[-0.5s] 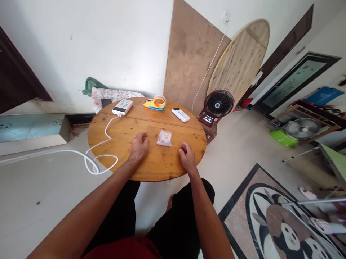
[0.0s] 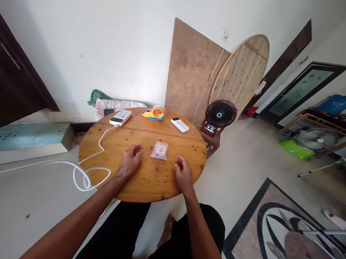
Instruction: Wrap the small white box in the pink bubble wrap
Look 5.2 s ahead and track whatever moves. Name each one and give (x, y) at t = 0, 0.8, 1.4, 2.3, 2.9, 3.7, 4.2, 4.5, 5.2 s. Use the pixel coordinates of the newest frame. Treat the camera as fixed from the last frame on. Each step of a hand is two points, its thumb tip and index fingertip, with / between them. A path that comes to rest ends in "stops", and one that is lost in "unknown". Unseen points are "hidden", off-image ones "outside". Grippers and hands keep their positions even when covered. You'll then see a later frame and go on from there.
left hand: (141, 152)/(142, 146) (158, 154)/(163, 149) (157, 154)/(163, 149) (158, 153)/(164, 148) (158, 153)/(160, 152) stops
right hand: (177, 166)/(178, 156) (172, 145)/(172, 140) (165, 138)/(164, 140) (163, 144)/(160, 147) (164, 149)/(161, 150) (169, 145)/(166, 145) (172, 142)/(171, 139) (169, 141)/(167, 137) (168, 139)/(166, 139)

